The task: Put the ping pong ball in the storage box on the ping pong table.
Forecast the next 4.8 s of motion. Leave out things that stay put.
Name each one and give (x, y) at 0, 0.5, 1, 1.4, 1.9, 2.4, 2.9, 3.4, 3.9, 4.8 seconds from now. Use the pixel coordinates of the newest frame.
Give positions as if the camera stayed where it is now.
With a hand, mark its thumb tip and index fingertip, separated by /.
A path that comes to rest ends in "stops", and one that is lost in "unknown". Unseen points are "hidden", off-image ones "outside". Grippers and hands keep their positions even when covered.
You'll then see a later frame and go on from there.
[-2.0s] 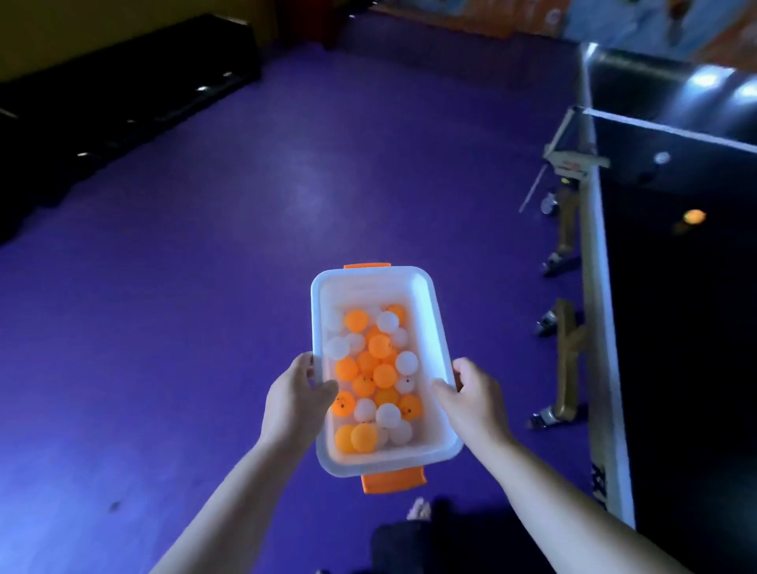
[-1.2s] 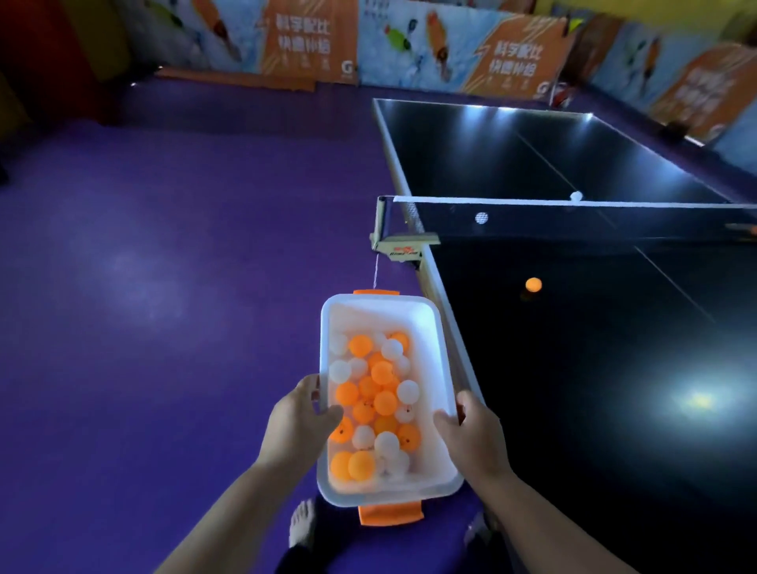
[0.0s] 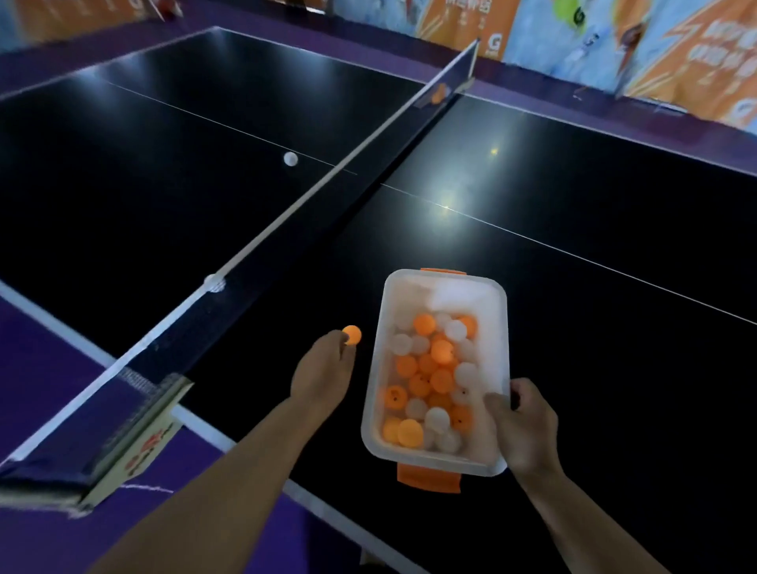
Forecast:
white storage box with orange latches: (439, 373) (440, 347) (360, 295) (330, 279) (321, 269) (340, 228) (370, 196) (375, 197) (371, 196) (328, 268)
white ping pong ball: (214, 283) (214, 283) (214, 283) (214, 283) (225, 231) (331, 242) hidden hidden hidden hidden
white ping pong ball: (291, 159) (291, 159) (291, 159) (291, 159) (291, 159) (291, 159) (291, 159) (287, 152) (357, 169) hidden
left hand: (347, 341)/(348, 340) (347, 339)/(356, 325) (312, 250)/(320, 226) (184, 243)/(195, 230) (214, 212)/(220, 210) (282, 164)/(292, 154) (295, 151)/(300, 140) (291, 154)/(298, 153) (354, 152)/(359, 131) (268, 273)/(272, 241)
right hand: (490, 392)/(494, 396) (484, 369)/(489, 369) (392, 315)/(397, 316) (357, 297)/(363, 298) (346, 283)/(352, 285) (365, 239)/(367, 240) (391, 206)/(394, 208) (398, 206)/(398, 205) (394, 205)/(398, 206) (379, 273)/(384, 278)

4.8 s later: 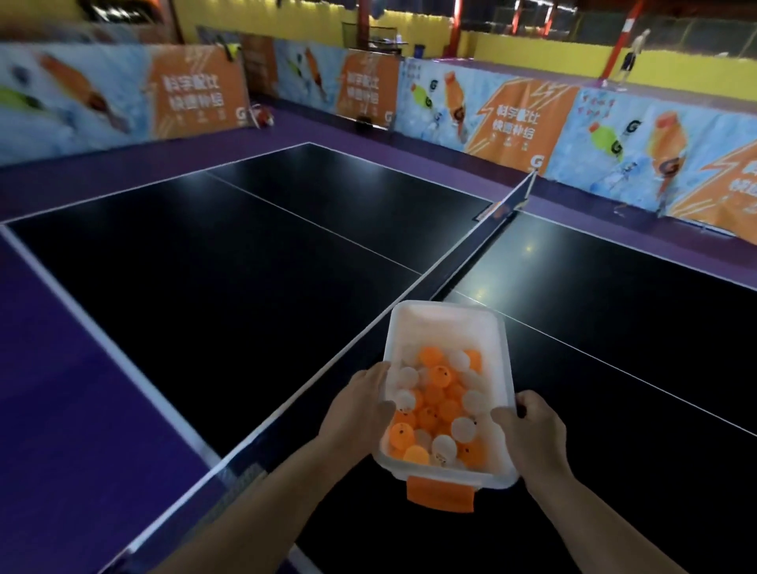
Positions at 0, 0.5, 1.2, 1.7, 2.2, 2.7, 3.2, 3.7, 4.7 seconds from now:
white storage box with orange latches: (447, 395) (284, 478) outside outside outside outside outside outside outside
left hand: (393, 394)/(396, 362) (192, 513)/(185, 439) outside outside outside outside outside outside outside
right hand: (495, 407)/(502, 413) (362, 481)/(373, 484) outside outside outside outside outside outside outside

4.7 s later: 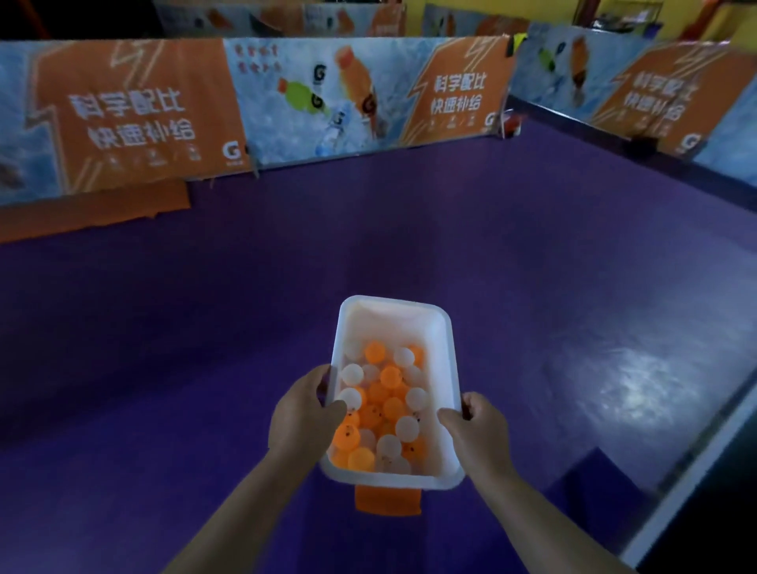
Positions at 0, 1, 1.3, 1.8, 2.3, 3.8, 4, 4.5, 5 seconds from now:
white storage box with orange latches: (394, 393) (532, 206) (600, 196) (652, 177) (715, 166) outside outside outside outside
left hand: (345, 397)/(342, 369) (513, 194)/(515, 186) (580, 185)/(579, 178) (636, 168)/(634, 163) (704, 155)/(703, 154) outside outside outside outside
right hand: (442, 413)/(454, 422) (552, 225)/(555, 226) (619, 213)/(622, 212) (669, 191)/(673, 191) (726, 180)/(730, 178) outside outside outside outside

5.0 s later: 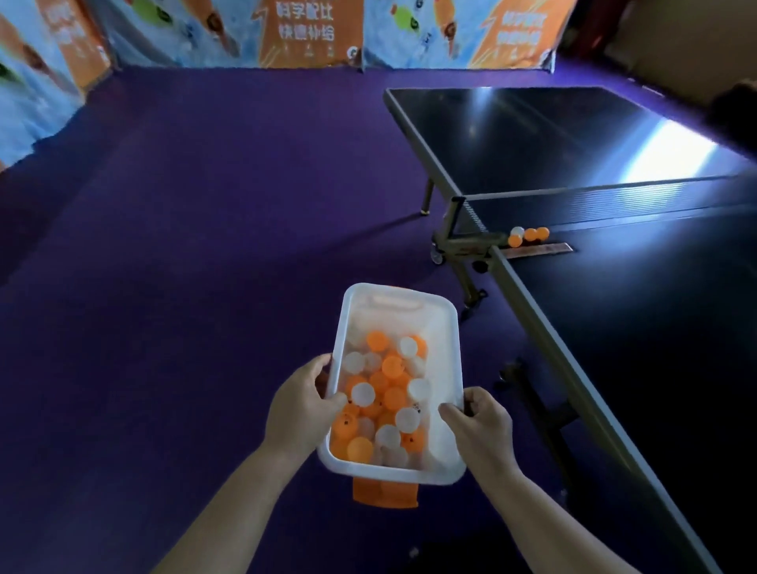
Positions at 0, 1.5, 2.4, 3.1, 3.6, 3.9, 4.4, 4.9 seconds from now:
white storage box with orange latches: (395, 385) (624, 242) (639, 244) stops
orange ping pong ball: (515, 240) (515, 240) (519, 240) (515, 252) (604, 222) hidden hidden hidden
orange ping pong ball: (542, 233) (542, 233) (542, 233) (548, 233) (641, 224) hidden hidden hidden
white ping pong ball: (517, 232) (517, 232) (517, 232) (517, 232) (517, 232) (517, 232) (510, 251) (503, 272)
left hand: (345, 391)/(332, 350) (595, 221)/(608, 213) (528, 232)/(530, 227) (523, 242)/(526, 236) (614, 205)/(609, 210) (568, 221)/(568, 217) (515, 248)/(525, 232) (516, 257)/(519, 246)
right hand: (445, 410)/(455, 416) (645, 268)/(646, 268) (600, 203)/(594, 205) (554, 232)/(549, 226) (637, 209)/(645, 222) (642, 215)/(642, 220) (539, 219)/(539, 215) (536, 219)/(544, 217)

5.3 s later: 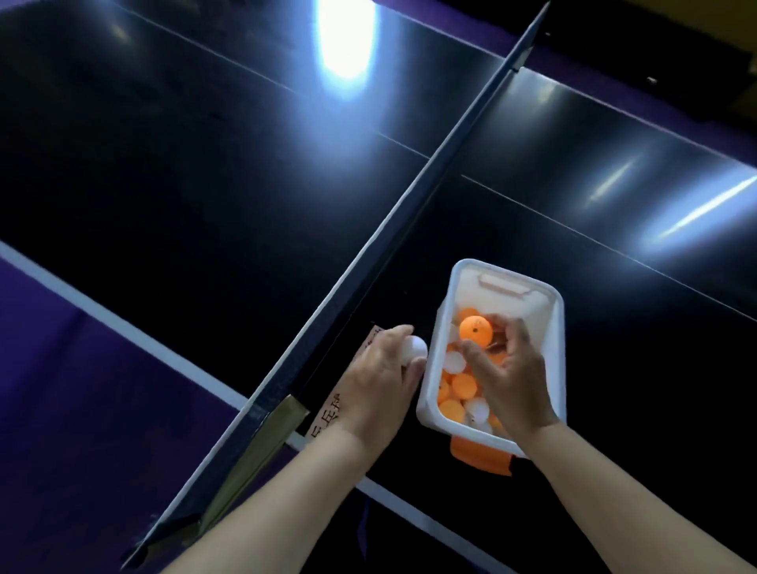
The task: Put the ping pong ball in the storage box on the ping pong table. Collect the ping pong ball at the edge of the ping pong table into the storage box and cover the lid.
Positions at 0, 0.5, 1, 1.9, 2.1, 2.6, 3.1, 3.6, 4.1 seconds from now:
white storage box with orange latches: (499, 357) (501, 364) (540, 392) outside outside outside outside outside outside
white ping pong ball: (413, 349) (458, 403) (458, 403) (458, 403) (458, 403) (458, 403) (458, 403) (458, 403) hidden
left hand: (425, 354)/(410, 323) (462, 367)/(440, 319) (500, 402)/(497, 380) outside outside outside outside outside outside
right hand: (461, 339)/(479, 319) (561, 423)/(570, 403) (588, 428)/(594, 405) outside outside outside outside outside outside

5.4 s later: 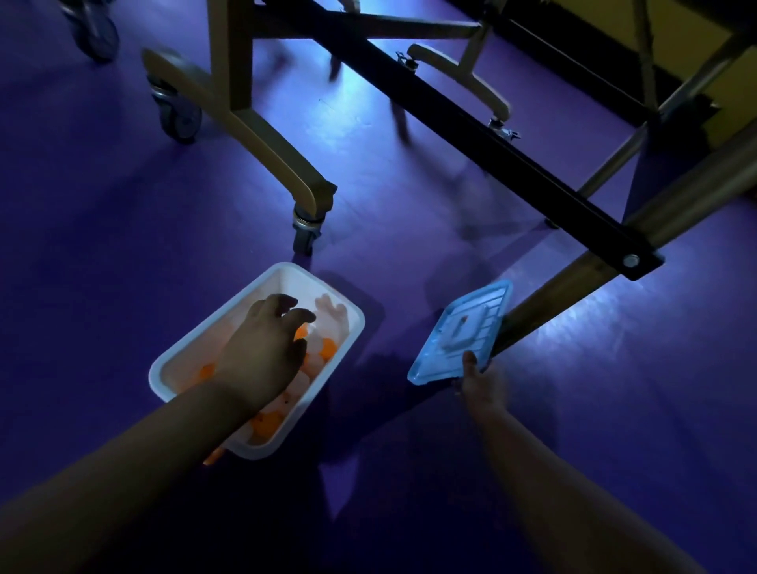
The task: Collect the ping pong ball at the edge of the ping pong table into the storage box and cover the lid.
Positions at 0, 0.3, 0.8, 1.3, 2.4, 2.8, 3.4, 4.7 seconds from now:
white storage box with orange latches: (263, 361) (263, 361) (263, 361) (263, 361) (198, 414) (201, 411) (196, 403) (335, 306)
blue lid with orange handle: (461, 333) (449, 324) (310, 314) (255, 353) (221, 348) (222, 349) (222, 348) (376, 267)
left hand: (300, 337)/(313, 309) (270, 330)/(289, 309) (163, 258)/(194, 273) (180, 409)/(138, 399) (99, 368)/(84, 356) (110, 372)/(95, 379) (103, 368)/(93, 356) (300, 324)/(281, 288)
right hand: (467, 349)/(468, 358) (452, 346)/(451, 352) (389, 382)/(391, 355) (359, 336)/(344, 322) (320, 340)/(330, 346) (299, 338)/(317, 336) (307, 334)/(307, 330) (383, 294)/(380, 286)

